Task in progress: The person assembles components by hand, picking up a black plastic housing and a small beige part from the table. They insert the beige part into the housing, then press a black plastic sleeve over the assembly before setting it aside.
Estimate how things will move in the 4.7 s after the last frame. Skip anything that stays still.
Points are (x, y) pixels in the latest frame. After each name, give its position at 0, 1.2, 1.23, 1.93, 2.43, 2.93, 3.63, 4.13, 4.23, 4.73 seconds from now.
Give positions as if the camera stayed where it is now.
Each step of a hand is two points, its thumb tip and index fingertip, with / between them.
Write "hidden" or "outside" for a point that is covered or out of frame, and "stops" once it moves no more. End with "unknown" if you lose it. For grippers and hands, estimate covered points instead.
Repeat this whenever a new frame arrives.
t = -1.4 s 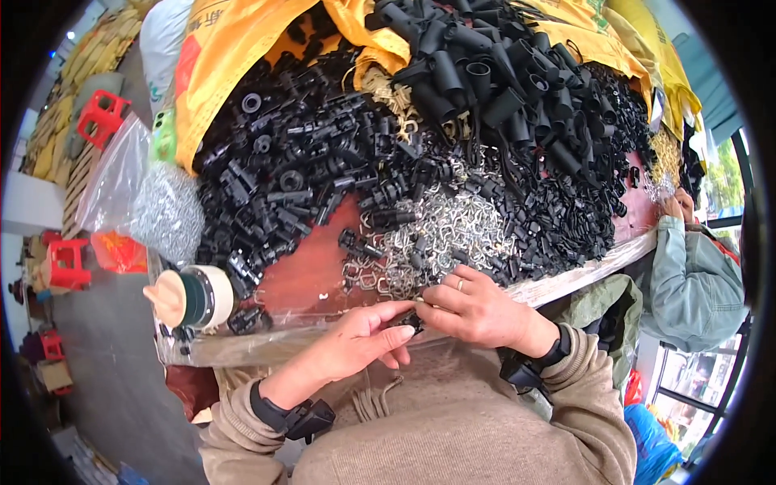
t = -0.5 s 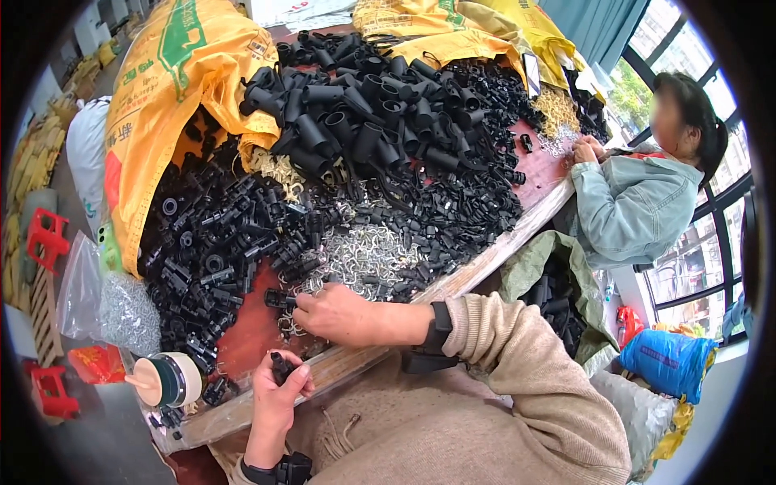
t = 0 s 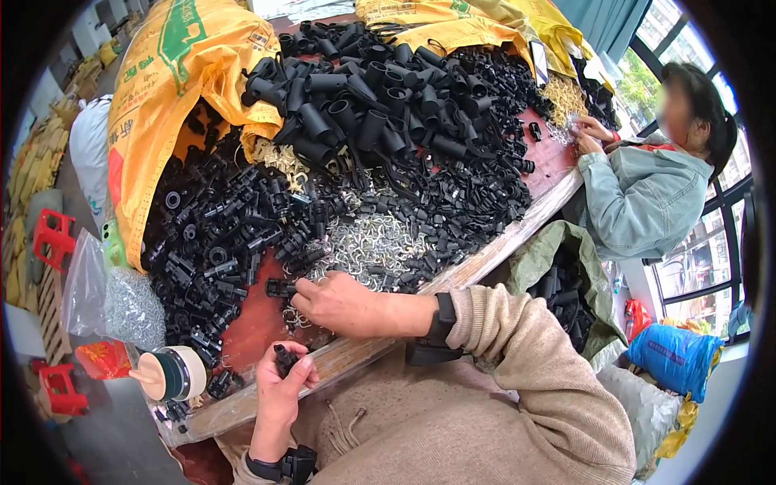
black plastic housing: (286, 360) (278, 338) (278, 338) (268, 343) (287, 335) (304, 343) (304, 326) stops
small metal clip: hidden hidden hidden hidden hidden hidden hidden (359, 257) (362, 258) (345, 277)
left hand: (308, 358)/(302, 351) (294, 328)/(285, 319) (294, 329)/(286, 320) (278, 339)/(280, 338) (280, 334)/(289, 319) (294, 340)/(306, 330) (295, 334)/(308, 327) (288, 330)/(301, 322) stops
right hand: (318, 312)/(313, 303) (294, 320)/(300, 311) (294, 320)/(300, 311) (303, 346)/(306, 337) (307, 339)/(309, 326) (319, 347)/(319, 338) (347, 298)/(340, 284) (367, 259)/(364, 256) (369, 264)/(367, 262) (355, 274)/(341, 271)

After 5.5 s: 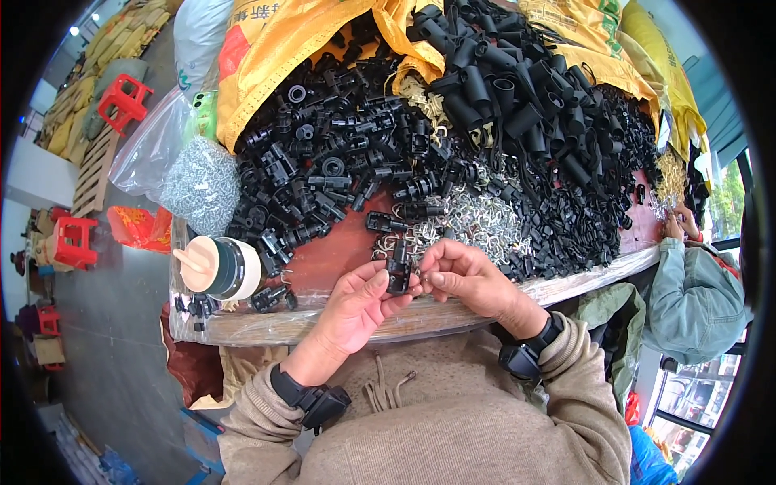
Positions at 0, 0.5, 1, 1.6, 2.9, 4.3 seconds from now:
left hand: (384, 275)/(405, 265) (380, 272)/(399, 267) (395, 285)/(407, 270) (396, 288)/(409, 278) (390, 286)/(402, 278) (389, 284)/(400, 275)
right hand: (430, 282)/(422, 270) (428, 279)/(434, 276) (425, 280)/(430, 280) (420, 293)/(427, 290) (417, 150)/(424, 144) (450, 184)/(444, 163)

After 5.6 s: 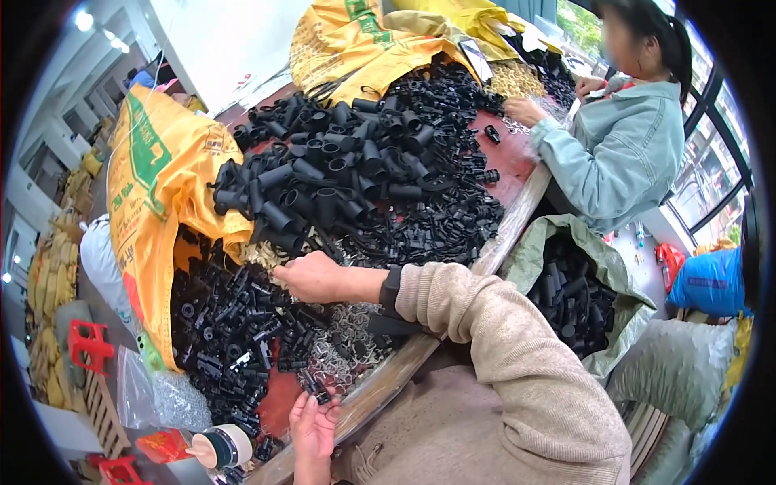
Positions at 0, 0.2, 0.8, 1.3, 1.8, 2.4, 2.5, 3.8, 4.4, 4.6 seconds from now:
black plastic housing: (314, 387) (304, 387) (295, 391) (300, 390) (314, 402) (332, 416) (334, 418) (320, 395) (339, 391) (338, 392)
small beige part: hidden hidden (312, 380) (316, 380) (320, 381) (333, 408) (336, 409) (323, 397) (344, 389) (342, 390)
small black plastic button: hidden hidden hidden hidden hidden hidden hidden (390, 285) (337, 387) (332, 388)
left hand: (309, 399)/(315, 386) (304, 401)/(309, 388) (290, 406)/(296, 383) (294, 405)/(301, 385) unknown
right hand: (293, 287)/(289, 279) (298, 315)/(302, 311) (301, 380)/(309, 381) (329, 387)/(309, 378) (328, 389)/(317, 380) (345, 408)/(317, 401) (347, 409)/(320, 404) (394, 282)/(394, 278) (346, 394)/(337, 381) (340, 391)/(335, 381)

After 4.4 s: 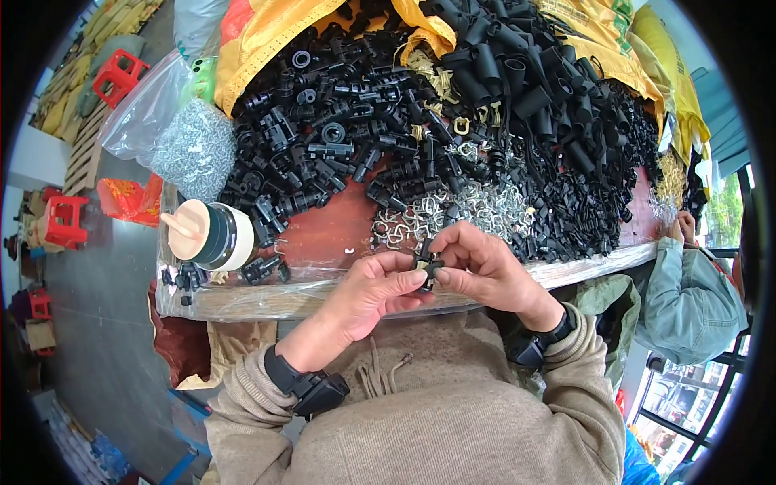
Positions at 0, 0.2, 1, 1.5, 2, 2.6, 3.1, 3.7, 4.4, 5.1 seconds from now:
black plastic housing: (424, 267) (422, 266) (409, 262) (411, 254) (394, 246) (399, 281) (396, 278) (392, 264) (410, 267) (417, 268)
small beige part: (426, 267) (422, 267) (409, 269) (410, 262) (394, 257) (403, 280) (397, 276) (389, 270) (407, 271) (414, 273)
black plastic sleeve: hidden hidden hidden (530, 94) (491, 169) (447, 279) (433, 281) (430, 289) (438, 287) (445, 297)
left hand: (417, 271)/(422, 264) (415, 269)/(421, 264) (398, 262)/(412, 268) (397, 256)/(407, 244) (381, 255)/(391, 241) (405, 280)/(413, 265) (403, 275)/(411, 261) (409, 287)/(381, 219) (422, 291)/(408, 224) (426, 294)/(416, 234)
right hand: (440, 277)/(437, 255) (434, 269)/(433, 253) (471, 213)/(470, 185) (510, 113)/(518, 97) (509, 176)/(497, 153) (474, 299)/(439, 258) (449, 298)/(425, 250) (436, 326)/(417, 229) (444, 338)/(400, 237) (481, 281)/(413, 234)

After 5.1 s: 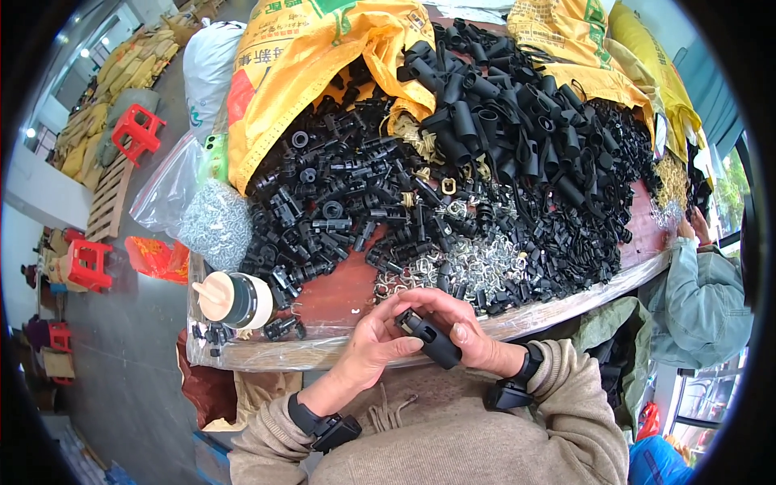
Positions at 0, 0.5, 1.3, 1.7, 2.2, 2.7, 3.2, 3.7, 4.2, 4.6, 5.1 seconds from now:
small metal clip: hidden hidden hidden hidden hidden (417, 279) (406, 288) (404, 289) (405, 284) (403, 286) (398, 285)
left hand: (419, 344)/(412, 291) (431, 337)/(414, 289) (257, 463)/(261, 432) outside/(261, 453) (367, 346)/(373, 324) (408, 311)/(409, 298) (404, 300)/(401, 295) (402, 293)/(397, 297) (401, 291)/(399, 293) (400, 291)/(397, 290) (393, 287)/(391, 292)
right hand: (459, 332)/(404, 293) (478, 323)/(427, 317) (520, 320)/(516, 309) (471, 280)/(472, 276) (454, 277)/(453, 268) (426, 283)/(428, 274) (414, 293)/(415, 285) (412, 296)/(414, 288) (412, 290)/(417, 280) (408, 292)/(411, 287) (412, 302)/(414, 290)

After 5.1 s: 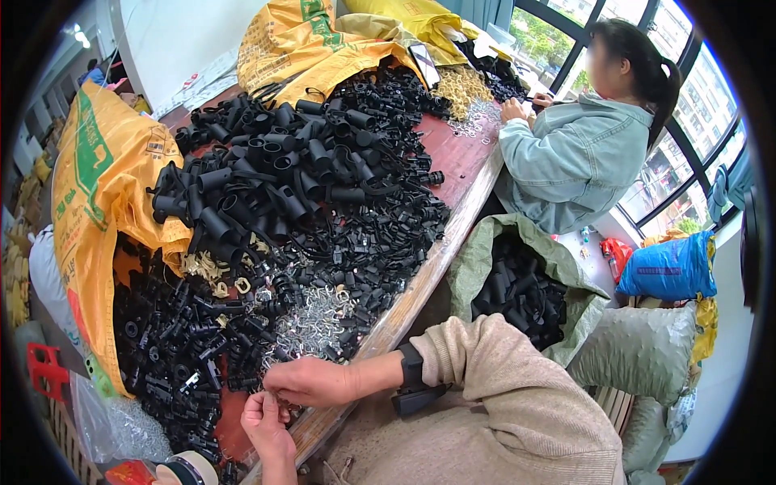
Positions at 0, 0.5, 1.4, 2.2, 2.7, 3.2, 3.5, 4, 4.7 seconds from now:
black plastic housing: hidden hidden hidden (263, 392) (269, 392) (288, 389) (297, 389) (306, 390) (305, 389)
left hand: (267, 393)/(270, 397) (272, 389)/(272, 388) (235, 382)/(221, 379) (243, 390)/(239, 382) (247, 399)/(253, 391) (270, 408)/(277, 396) (283, 412)/(289, 396) (296, 413)/(302, 400) (291, 411)/(295, 396)
right hand: (283, 397)/(275, 388) (288, 390)/(279, 380) (298, 388)/(303, 390) (299, 389)/(283, 369) (291, 409)/(266, 369) (298, 403)/(264, 363) (301, 401)/(266, 367) (309, 406)/(270, 382) outside

